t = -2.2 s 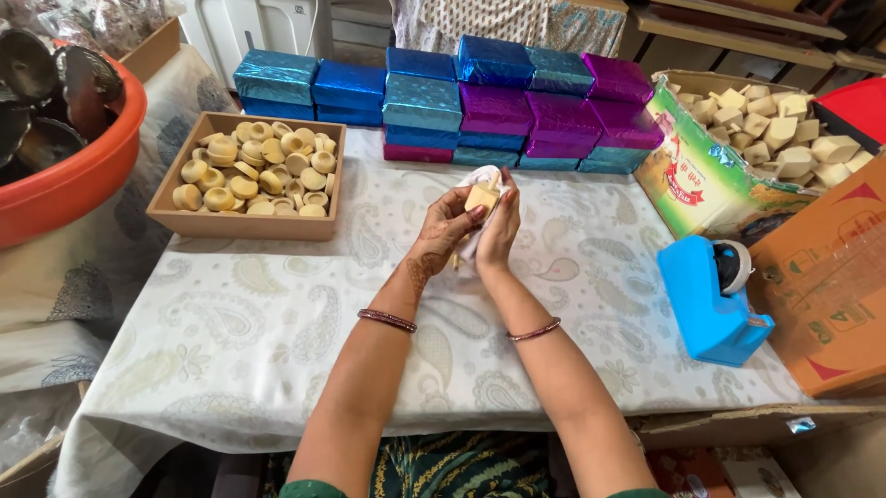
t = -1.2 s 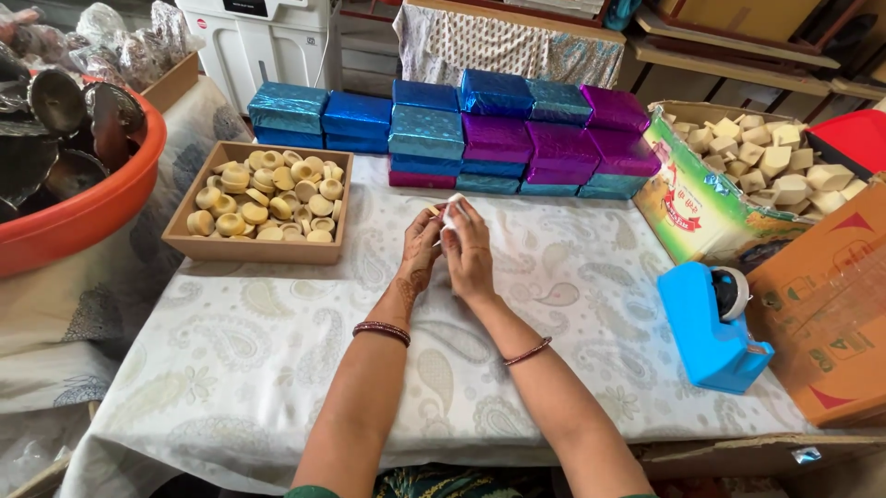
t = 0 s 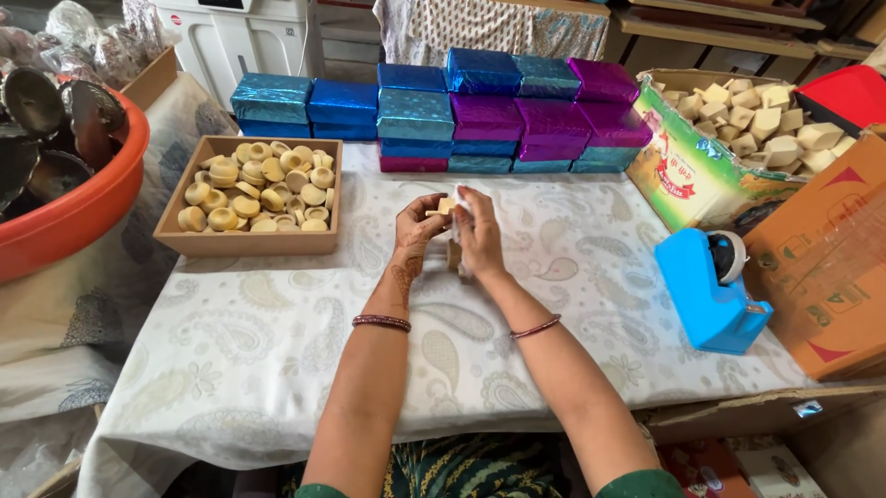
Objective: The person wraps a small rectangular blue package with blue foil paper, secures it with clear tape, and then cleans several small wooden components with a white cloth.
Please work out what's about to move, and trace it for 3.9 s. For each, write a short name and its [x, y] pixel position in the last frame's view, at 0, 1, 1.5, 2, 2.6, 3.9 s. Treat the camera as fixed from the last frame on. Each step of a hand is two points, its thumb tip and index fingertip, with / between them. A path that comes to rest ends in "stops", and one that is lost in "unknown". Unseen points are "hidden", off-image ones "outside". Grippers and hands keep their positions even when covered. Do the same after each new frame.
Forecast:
white cloth: [461, 208] [447, 191] [470, 186] [468, 199] [458, 227] [455, 207]
left hand: [444, 214]/[442, 195] [458, 217]/[450, 190] [460, 229]/[458, 198] [461, 226]/[457, 199] [450, 208]/[461, 213] [438, 210]/[450, 206]
right hand: [454, 205]/[455, 183] [444, 220]/[434, 200] [472, 196]/[469, 179] [464, 202]/[463, 190] [452, 221]/[454, 188] [435, 219]/[442, 200]

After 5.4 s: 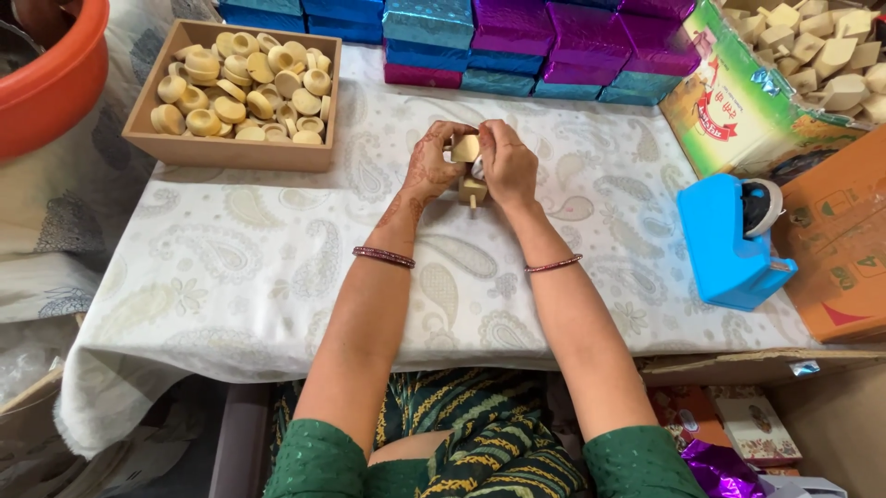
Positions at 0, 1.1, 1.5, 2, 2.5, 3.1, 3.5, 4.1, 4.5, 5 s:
white cloth: [478, 166] [486, 123] [492, 143] [481, 99] [486, 110] [484, 106] [477, 142] [467, 169] [471, 112] [493, 146]
wooden spinning top: [465, 148] [473, 136] [477, 145] [466, 126] [456, 108] [463, 125] [466, 138] [457, 139] [451, 139] [476, 142]
wooden spinning top: [472, 191] hidden hidden hidden [451, 156] hidden hidden hidden hidden hidden
left hand: [466, 163]/[470, 130] [481, 151]/[471, 139] [486, 156]/[485, 123] [459, 119]/[462, 113] [461, 124]/[448, 92] [459, 126]/[461, 106] [470, 138]/[476, 129] [464, 127]/[472, 135] [470, 143]/[452, 103] [481, 152]/[483, 118]
right hand: [478, 129]/[480, 128] [519, 118]/[508, 110] [505, 116]/[495, 111] [463, 131]/[470, 99] [490, 125]/[487, 107] [485, 126]/[482, 102] [498, 116]/[477, 110] [473, 130]/[470, 119] [469, 131]/[471, 110] [504, 111]/[493, 128]

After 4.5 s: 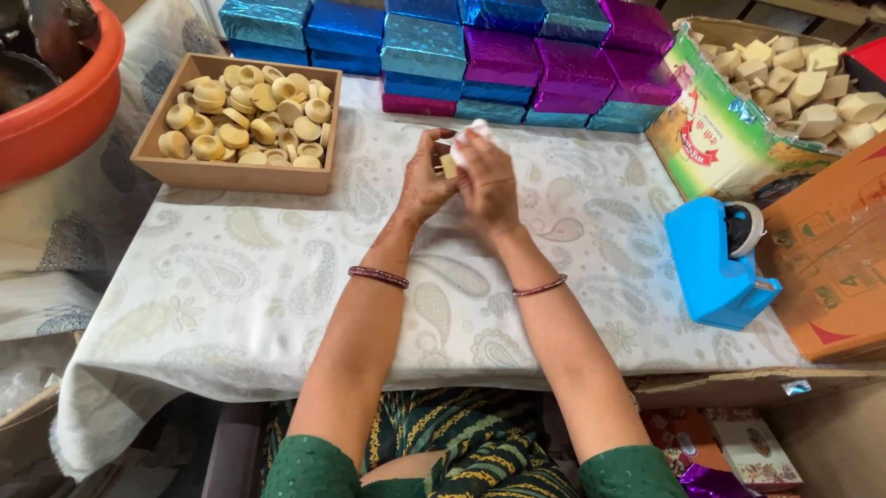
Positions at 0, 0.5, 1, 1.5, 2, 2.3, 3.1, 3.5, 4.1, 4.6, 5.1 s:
white cloth: [468, 140] [489, 171] [493, 150] [470, 138] [484, 184] [451, 175] [477, 130] [483, 173] [452, 148] [472, 172] [475, 160]
wooden spinning top: [448, 165] [473, 167] [488, 170] [487, 164] [487, 158] [435, 136] [463, 150] [476, 156] [435, 130] [456, 144] [454, 157]
left hand: [467, 168]/[450, 132] [478, 177]/[479, 145] [477, 155]/[479, 162] [460, 148]/[475, 151] [482, 175]/[484, 134] [450, 163]/[423, 116] [455, 144]/[469, 143] [483, 173]/[473, 143] [435, 137]/[436, 137] [457, 146]/[448, 136] [450, 142]/[450, 155]
right hand: [466, 158]/[468, 138] [499, 139]/[489, 155] [510, 145]/[492, 144] [453, 166]/[457, 141] [516, 147]/[477, 149] [455, 153]/[449, 151] [448, 167]/[452, 129] [503, 144]/[484, 140] [441, 172]/[444, 136] [481, 146]/[486, 138] [478, 153]/[482, 141]

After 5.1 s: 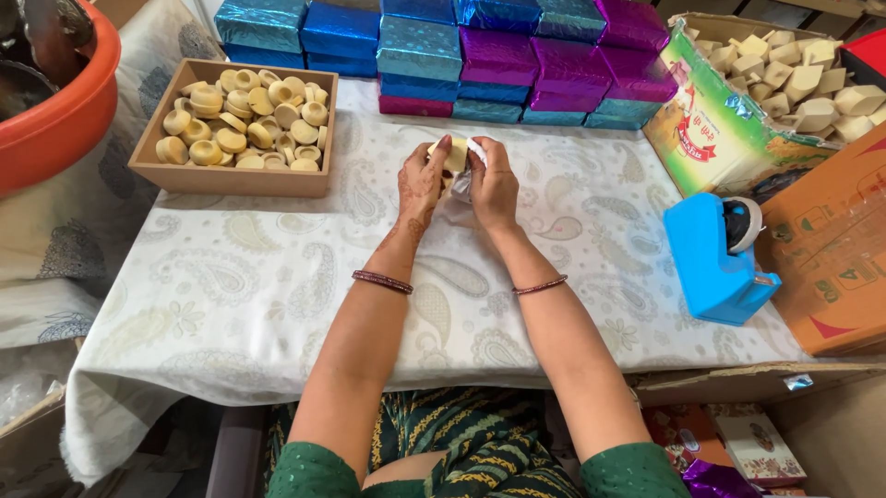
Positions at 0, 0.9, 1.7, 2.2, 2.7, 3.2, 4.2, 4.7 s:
white cloth: [472, 158] [489, 153] [449, 148] [461, 164] [443, 160] [455, 166] [463, 183] [454, 160]
wooden spinning top: [451, 155] [461, 171] [437, 153] [424, 138] [433, 134] [435, 135] [457, 146] [443, 153]
left hand: [446, 140]/[447, 153] [470, 185]/[461, 154] [439, 169]/[440, 138] [436, 146]/[406, 129] [422, 135]/[434, 132] [443, 150]/[427, 126] [464, 164]/[454, 137] [446, 165]/[443, 134]
right hand: [475, 150]/[478, 138] [504, 139]/[508, 135] [460, 153]/[455, 133] [473, 159]/[468, 141] [452, 163]/[441, 144] [451, 155]/[458, 127] [483, 153]/[470, 133] [458, 153]/[456, 127]

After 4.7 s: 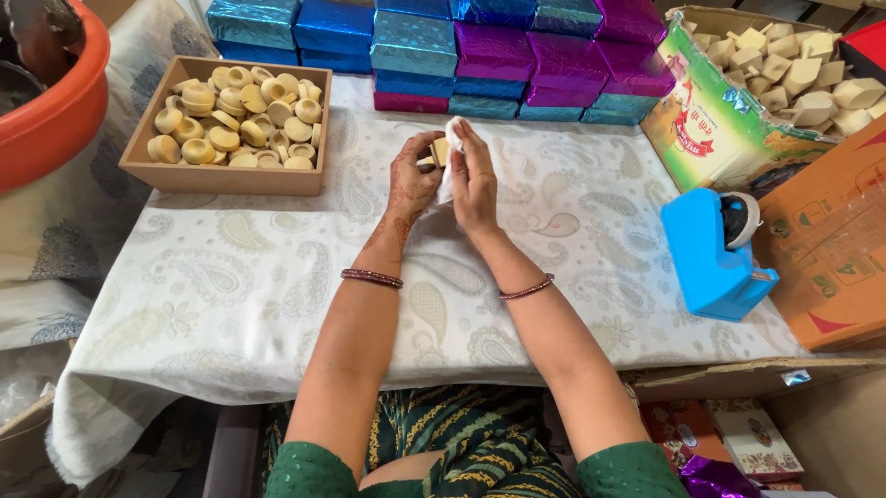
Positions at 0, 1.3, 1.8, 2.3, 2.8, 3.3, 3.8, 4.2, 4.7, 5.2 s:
white cloth: [451, 159] [458, 193] [488, 148] [441, 152] [438, 144] [450, 190] [455, 170] [452, 180] [454, 199] [467, 194]
wooden spinning top: [440, 152] [454, 153] [457, 152] [427, 133] [429, 132] [437, 132] [442, 143] [443, 141] [454, 153] [452, 161]
left hand: [444, 164]/[440, 132] [450, 146]/[445, 137] [461, 171]/[450, 130] [434, 151]/[418, 121] [435, 141]/[429, 124] [444, 138]/[423, 111] [451, 152]/[439, 135] [451, 151]/[446, 124] [460, 167]/[452, 145] [460, 188]/[451, 152]
right hand: [455, 152]/[454, 126] [476, 143]/[476, 146] [490, 139]/[497, 131] [446, 169]/[432, 163] [440, 169]/[425, 141] [460, 162]/[458, 138] [463, 154]/[458, 126] [464, 153]/[462, 132] [468, 153]/[464, 132] [466, 146]/[466, 136]

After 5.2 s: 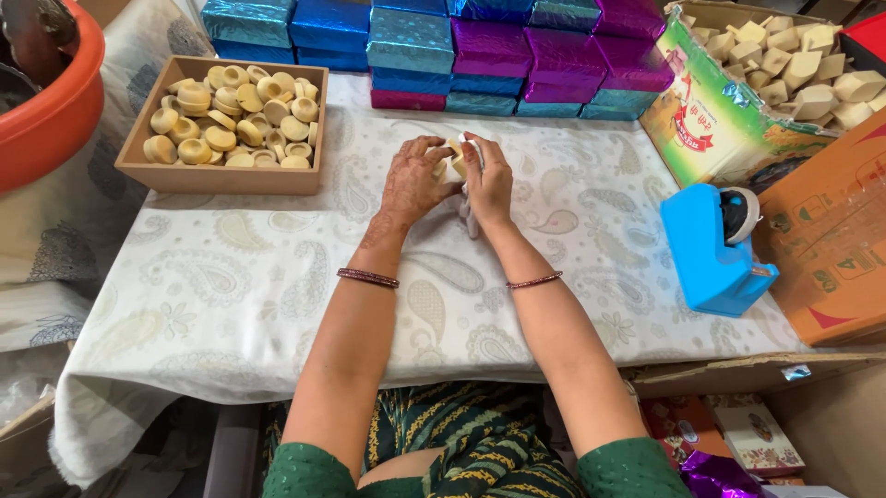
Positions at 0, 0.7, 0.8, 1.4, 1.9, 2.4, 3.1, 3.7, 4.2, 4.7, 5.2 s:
white cloth: [467, 194] [470, 166] [486, 204] [476, 138] [490, 200] [472, 165] [474, 191] [471, 187] [471, 143] [462, 125] [458, 177]
wooden spinning top: [451, 160] [477, 173] [481, 175] [470, 155] [468, 149] [465, 144] [470, 157] [425, 137] [392, 158] stops
wooden spinning top: hidden hidden hidden hidden hidden hidden hidden [452, 174] [470, 127] [439, 130] [446, 131]
left hand: [459, 187]/[450, 152] [471, 176]/[462, 107] [475, 184]/[482, 115] [468, 164]/[448, 112] [482, 176]/[500, 150] [466, 162]/[454, 127] [477, 175]/[470, 136] [431, 134]/[424, 128] [458, 149]/[448, 133] [445, 137]/[438, 124] [434, 126]/[442, 115]
right hand: [465, 145]/[465, 135] [477, 147]/[473, 129] [502, 138]/[486, 159] [480, 140]/[474, 138] [490, 128]/[471, 152] [490, 133]/[484, 135] [500, 130]/[481, 142] [467, 133]/[479, 142] [474, 135]/[476, 123] [461, 149]/[452, 124] [459, 140]/[464, 120]

